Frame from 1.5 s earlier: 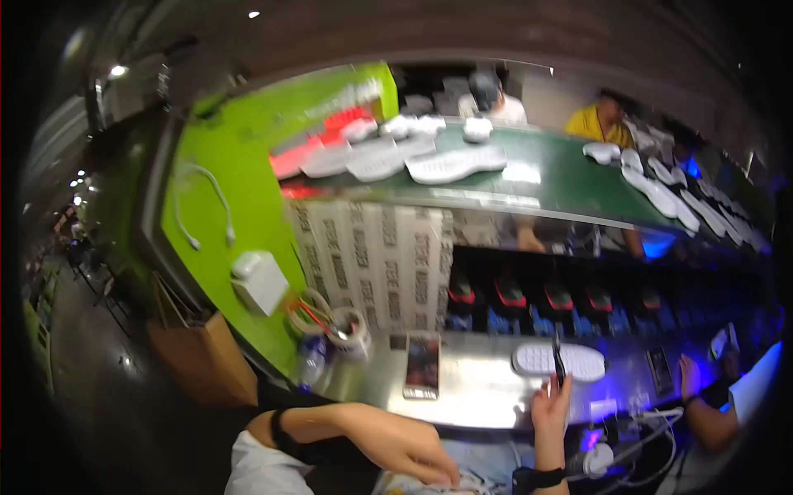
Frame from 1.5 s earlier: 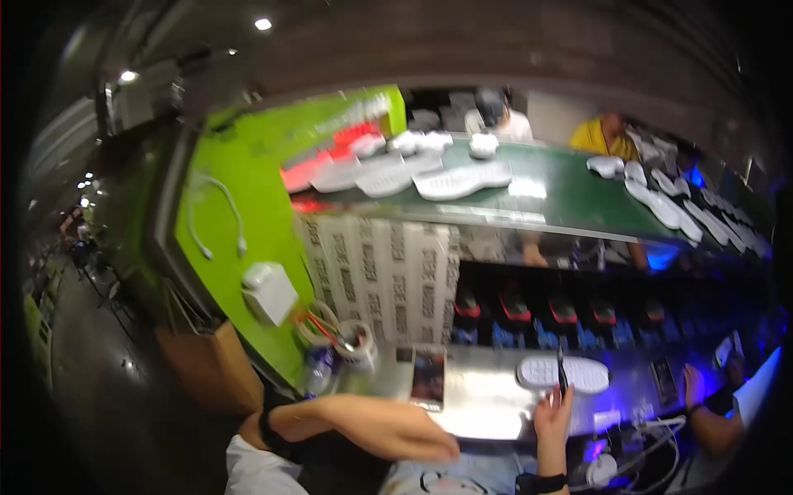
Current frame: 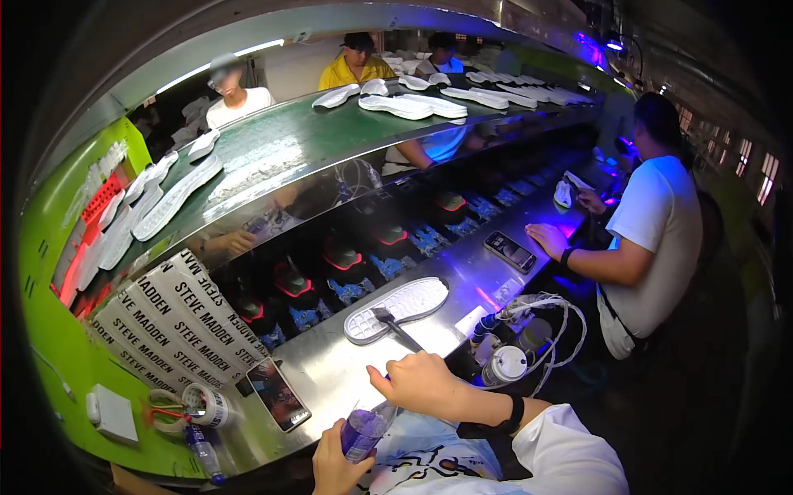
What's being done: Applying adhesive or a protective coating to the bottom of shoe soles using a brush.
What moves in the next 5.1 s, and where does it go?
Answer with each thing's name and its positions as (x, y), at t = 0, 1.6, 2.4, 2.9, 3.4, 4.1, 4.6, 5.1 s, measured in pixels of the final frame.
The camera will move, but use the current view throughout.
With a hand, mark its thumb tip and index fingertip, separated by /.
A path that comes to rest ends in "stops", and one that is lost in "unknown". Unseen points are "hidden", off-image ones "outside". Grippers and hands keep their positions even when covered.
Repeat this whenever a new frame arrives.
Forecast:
clear water bottle with purple label: (364, 433) (233, 490) outside outside outside (229, 480) (340, 446) (356, 453)
purple bottle cap: hidden (361, 351) (354, 352) hidden hidden (352, 359) (377, 382) (386, 401)
left hand: (375, 456)/(343, 424) (198, 455)/(152, 467) unknown
right hand: (374, 375)/(402, 382) (369, 340)/(358, 338) (359, 358)/(352, 350) (357, 360)/(349, 352) (355, 363)/(347, 354) (357, 364)/(349, 353) (386, 387)/(372, 377) (394, 401)/(380, 398)

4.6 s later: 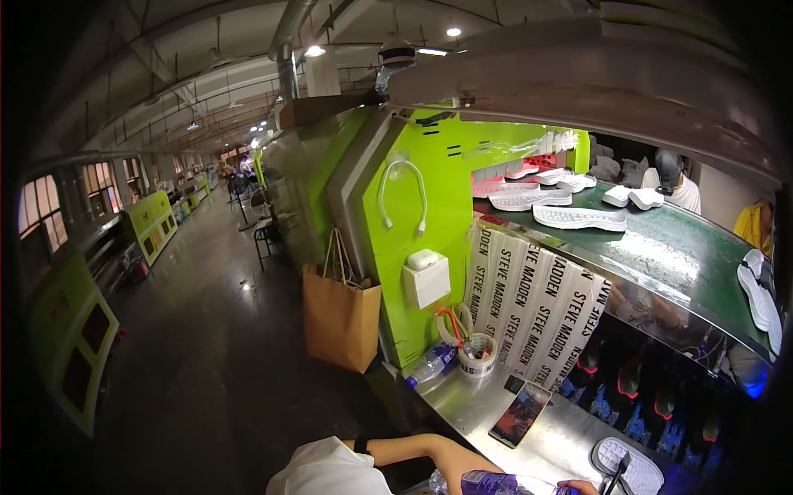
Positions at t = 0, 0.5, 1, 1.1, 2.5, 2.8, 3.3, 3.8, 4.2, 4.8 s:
black glue brush with hose: (617, 474) (617, 474) (617, 474) (617, 474) (612, 484) (626, 481) (646, 481) (603, 489) (603, 470) (583, 486)
clear water bottle with purple label: (502, 485) outside (425, 225) (391, 65) hidden hidden hidden hidden hidden hidden
purple bottle cap: (567, 491) outside (346, 100) (339, 11) hidden hidden hidden hidden hidden hidden
white shoe sole: (757, 301) (757, 301) (757, 301) (757, 301) (757, 301) (756, 296) (724, 284) (581, 467) (590, 462) (615, 439)
left hand: outside/(506, 479) outside/(486, 490) (456, 297)/(474, 261) (393, 71)/(405, 60) (721, 314)/(726, 315) (745, 309)/(744, 304) (703, 262)/(702, 260) (549, 450)/(572, 474) (555, 452)/(575, 467) (584, 425)/(598, 452)
right hand: outside/(570, 485) outside (584, 491)/(595, 478) outside/(592, 482) outside/(600, 486) (608, 493)/(608, 488) (625, 491)/(631, 483) outside/(584, 492) (573, 483)/(586, 471) outside/(550, 487)

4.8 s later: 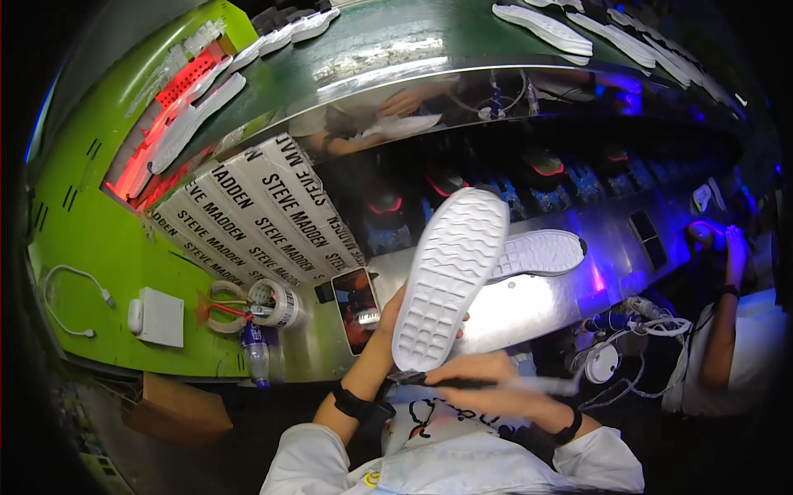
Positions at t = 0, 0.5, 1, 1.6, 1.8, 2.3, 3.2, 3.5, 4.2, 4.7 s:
black glue brush with hose: (452, 382) (473, 380) (495, 316) (466, 377) (477, 371) (505, 370) (567, 344) (576, 313) (583, 289) (573, 283)
white shoe sole: (449, 280) (473, 349) (468, 299) (453, 269) (468, 263) (510, 305) (492, 264) (254, 70) stops
white shoe sole: (543, 28) (543, 28) (543, 28) (543, 28) (543, 28) (543, 28) (543, 28) (543, 28) (492, 24) (455, 46)
left hand: (407, 279)/(455, 285) (483, 330)/(482, 348) (433, 294)/(488, 290) (416, 265)/(474, 260) (420, 260)/(481, 256) (492, 288)/(520, 294) (460, 230)/(495, 229) (604, 344)/(621, 308) (535, 60)/(535, 39) (427, 35)/(415, 27)
right hand: (446, 393)/(433, 381) (482, 390)/(467, 385) (483, 324)/(485, 303) (448, 382)/(439, 376) (461, 371)/(451, 371) (479, 379)/(472, 371) (569, 347)/(552, 348) (615, 302)/(584, 307) (580, 298)/(574, 275) (577, 296)/(577, 281)

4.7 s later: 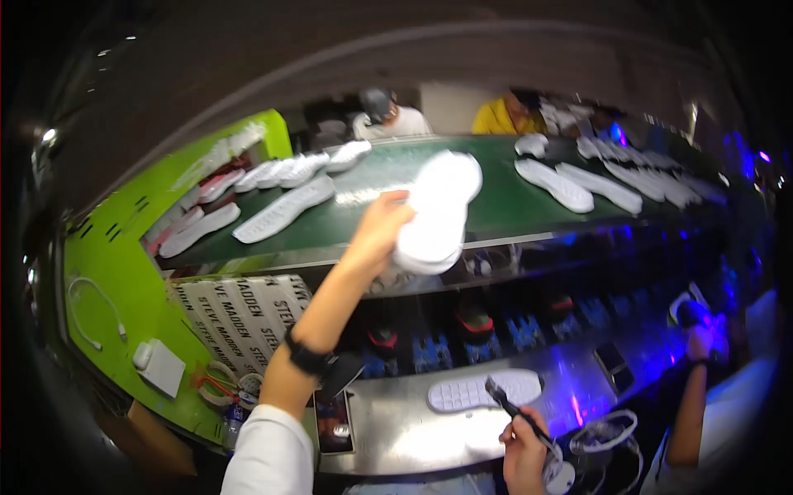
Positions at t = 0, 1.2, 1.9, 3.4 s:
black glue brush with hose: (515, 412) (407, 480) (471, 458) (438, 479)
white shoe sole: (437, 212) (413, 390) (430, 435) (466, 428)
left hand: (410, 211)/(405, 199) (373, 400)/(414, 407) (429, 419)/(457, 431) (451, 409)/(474, 422)
right hand: (518, 422)/(520, 410) (396, 491)/(386, 479) (462, 467)/(458, 454) (426, 478)/(423, 477)

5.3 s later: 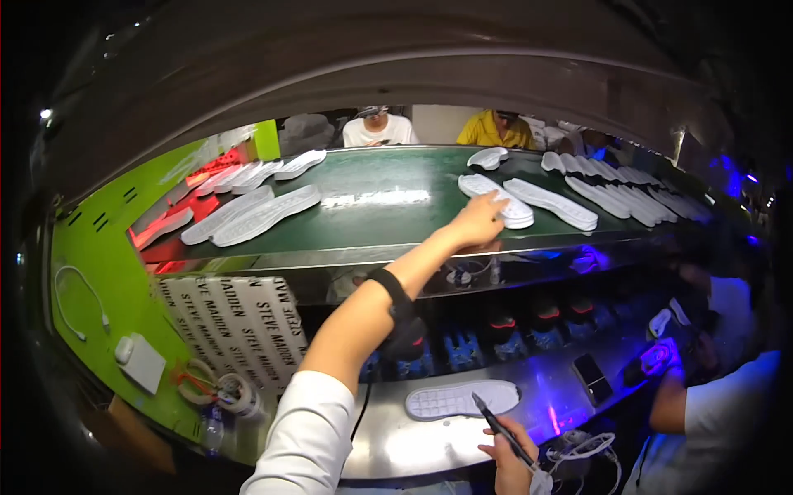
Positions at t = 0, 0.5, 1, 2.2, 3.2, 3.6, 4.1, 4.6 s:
black glue brush with hose: (501, 429) (493, 427) (441, 425) (405, 475) (407, 454) (427, 468) (440, 467) (476, 460)
white shoe sole: (496, 200) (442, 209) (398, 429) (417, 457) (403, 403) (417, 395) (446, 433) (425, 434)
left hand: (500, 219)/(505, 202) (420, 210)/(417, 199) (370, 431)/(407, 437) (423, 442)/(429, 456) (378, 392)/(422, 389) (390, 386)/(433, 394) (441, 420)/(455, 418) (418, 432)/(434, 426)
right hand: (501, 435)/(492, 430) (490, 429)/(487, 421) (416, 444)/(414, 431) (412, 484)/(401, 474) (393, 467)/(388, 451) (406, 469)/(398, 472) (423, 472)/(417, 470) (463, 463)/(456, 466)

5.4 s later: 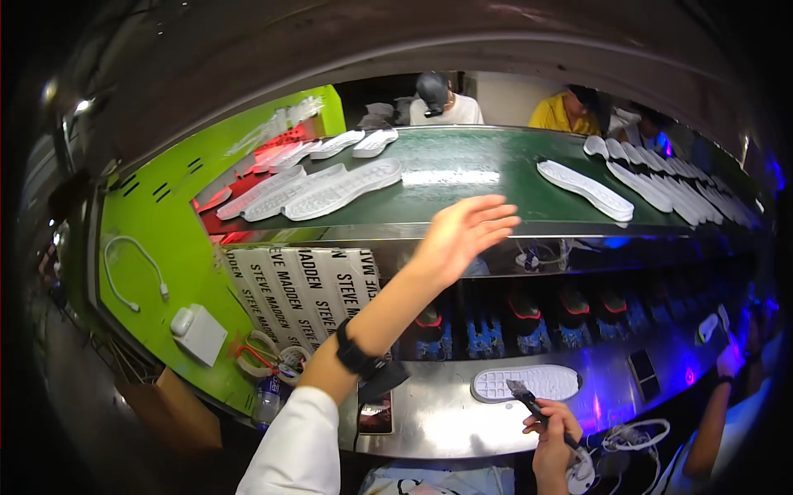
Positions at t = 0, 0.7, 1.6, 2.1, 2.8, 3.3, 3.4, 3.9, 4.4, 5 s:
black glue brush with hose: (540, 412) (563, 413) (459, 444) (442, 464) (518, 459) (470, 443) (503, 420) (497, 446) (507, 458) (562, 446)
white shoe sole: (585, 189) (580, 192) (466, 411) (463, 377) (475, 434) (491, 392) (488, 390) (500, 368) (535, 410) (508, 415)
left hand: (477, 207)/(496, 207) (568, 189)/(547, 176) (425, 413)/(456, 412) (431, 383)/(470, 386) (490, 418)/(498, 430) (463, 389)/(499, 381) (462, 384)/(500, 378) (467, 363)/(509, 368) (522, 392)/(537, 406) (525, 399)/(524, 410)
right hand: (555, 415)/(545, 410) (554, 420)/(557, 408) (470, 434)/(469, 422) (446, 464)/(441, 450) (516, 463)/(509, 455) (482, 436)/(483, 422) (484, 439)/(484, 426) (491, 446)/(483, 446) (501, 460)/(497, 458) (547, 445)/(541, 449)

